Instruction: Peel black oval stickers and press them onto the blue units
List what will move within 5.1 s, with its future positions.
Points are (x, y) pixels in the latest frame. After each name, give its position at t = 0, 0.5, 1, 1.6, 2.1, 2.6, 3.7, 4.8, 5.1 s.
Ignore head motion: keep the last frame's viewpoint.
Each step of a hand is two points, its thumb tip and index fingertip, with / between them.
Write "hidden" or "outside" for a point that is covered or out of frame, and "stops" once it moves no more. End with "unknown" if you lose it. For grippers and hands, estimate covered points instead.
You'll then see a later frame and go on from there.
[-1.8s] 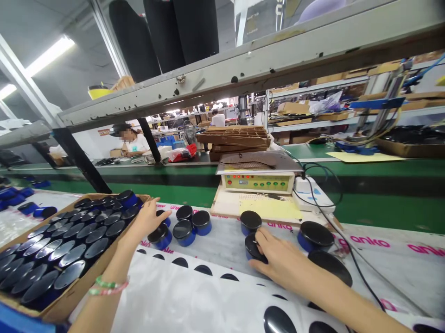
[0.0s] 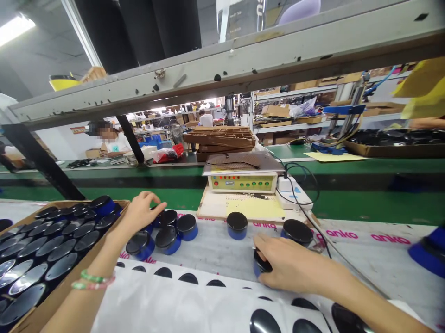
blue unit with black top: (237, 225) (243, 238) (256, 242) stops
blue unit with black top: (262, 261) (265, 225) (270, 227) stops
blue unit with black top: (186, 227) (186, 227) (186, 227) (186, 227) (186, 227) (186, 227) outside outside outside
left hand: (173, 206)/(168, 206) (252, 258)/(253, 224) (223, 303)/(226, 271) (191, 326)/(197, 288) (201, 319)/(203, 286) (197, 275)/(191, 242) outside/(221, 294) outside/(220, 290) outside/(236, 316)
right hand: (268, 272)/(265, 261) (267, 233)/(266, 229) (343, 171)/(370, 180) (299, 281)/(289, 256) unknown

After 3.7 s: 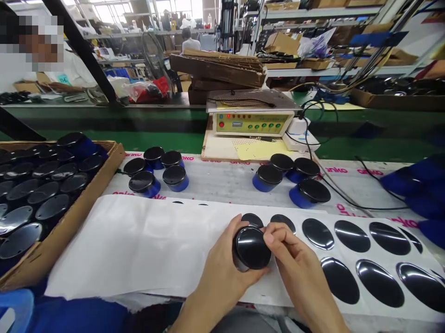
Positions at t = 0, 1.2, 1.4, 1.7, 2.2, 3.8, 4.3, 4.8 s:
blue unit with black top: (250, 249) (250, 248) (256, 246) (230, 208) (176, 138) (170, 137) stops
blue unit with black top: (175, 178) (175, 178) (175, 178) (175, 178) (175, 178) (248, 235) (252, 240) (252, 240)
black oval sticker: (252, 247) (253, 245) (258, 246) (232, 204) (178, 134) (170, 133) stops
black oval sticker: (297, 271) (297, 271) (297, 271) (297, 271) hidden (283, 274) (320, 265) (254, 236)
white sticker backing sheet: (170, 252) (170, 252) (170, 252) (170, 252) (184, 226) (158, 238) stops
left hand: (261, 268)/(240, 216) (263, 264)/(238, 214) (257, 266)/(261, 229) (232, 221)/(246, 196) (183, 144)/(178, 136) (257, 249)/(249, 217) (260, 254)/(239, 210) (263, 254)/(240, 211)
right hand: (267, 233)/(271, 249) (264, 235)/(271, 247) (272, 232)/(286, 249) (305, 225)/(314, 233) (257, 293)/(239, 270) (292, 277)/(279, 273) (320, 243)/(326, 257) (265, 223)/(268, 237)

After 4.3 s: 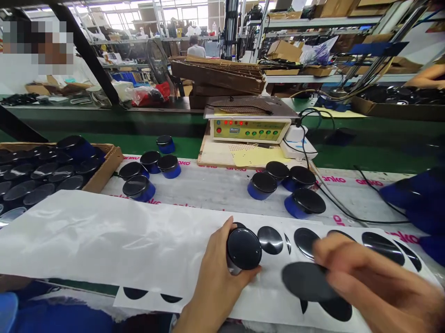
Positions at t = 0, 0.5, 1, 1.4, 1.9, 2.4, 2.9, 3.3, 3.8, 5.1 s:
blue unit with black top: (262, 185) (262, 185) (262, 185) (262, 185) (262, 185) (255, 182) (240, 193) (201, 177) (204, 178) (168, 182)
blue unit with black top: (277, 172) (277, 172) (277, 172) (277, 172) (277, 172) (277, 172) (277, 172) (277, 172) (274, 173) (218, 191)
blue unit with black top: (243, 250) (239, 248) (238, 247) (239, 247) (242, 248) (186, 181) (170, 177) (181, 125) (160, 135) (160, 135)
black oval sticker: (307, 281) (232, 242) (231, 241) (234, 242) (240, 245) (186, 178) (169, 174) (180, 120) (174, 117) (174, 117)
left hand: (251, 265)/(230, 218) (253, 266)/(232, 219) (254, 261)/(230, 219) (250, 261)/(231, 220) (247, 260)/(241, 223) (195, 191)/(196, 170) (177, 185)/(177, 170) (187, 137)/(181, 122) (211, 174)/(218, 159) (223, 251)/(220, 220)
right hand: (307, 258)/(314, 273) (255, 233)/(258, 248) (255, 238)/(258, 249) (254, 237)/(257, 247) (255, 234)/(261, 249) (249, 193)/(249, 176) (237, 196)/(232, 195) (194, 185)/(192, 177) (270, 175)/(270, 163) (255, 229)/(235, 226)

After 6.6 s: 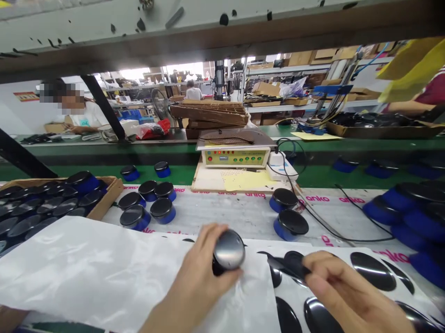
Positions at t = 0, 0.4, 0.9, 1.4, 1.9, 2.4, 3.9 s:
blue unit with black top: (163, 210) (163, 210) (163, 210) (163, 210) (163, 210) (163, 210) (230, 288)
blue unit with black top: (228, 252) (233, 276) (231, 276) (231, 275) (235, 274) (181, 168) (167, 173)
black oval sticker: (289, 266) (237, 275) (226, 271) (229, 271) (233, 272) (181, 166) (167, 170)
black oval sticker: (225, 265) (225, 265) (225, 265) (225, 265) (225, 265) (219, 267) (240, 286)
left hand: (229, 260)/(227, 224) (245, 306)/(225, 245) (246, 305)/(230, 249) (247, 303)/(229, 248) (243, 303)/(249, 263) (190, 165)/(183, 161) (245, 322)/(222, 250)
right hand: (297, 270)/(303, 285) (257, 267)/(264, 285) (249, 266)/(258, 285) (249, 264)/(258, 284) (261, 251)/(284, 275) (224, 316)/(213, 276) (253, 270)/(261, 290)

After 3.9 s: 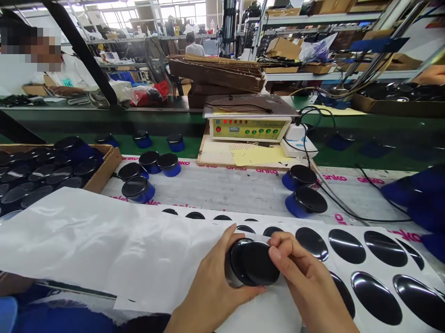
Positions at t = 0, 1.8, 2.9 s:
blue unit with black top: (242, 261) (232, 212) (176, 137)
blue unit with black top: (306, 203) (303, 202) (238, 191)
black oval sticker: (258, 263) (231, 209) (176, 133)
left hand: (256, 290)/(233, 226) (235, 211)/(243, 193) (181, 170)/(176, 150)
right hand: (272, 248)/(278, 265) (295, 199)/(290, 193) (236, 195)/(229, 186)

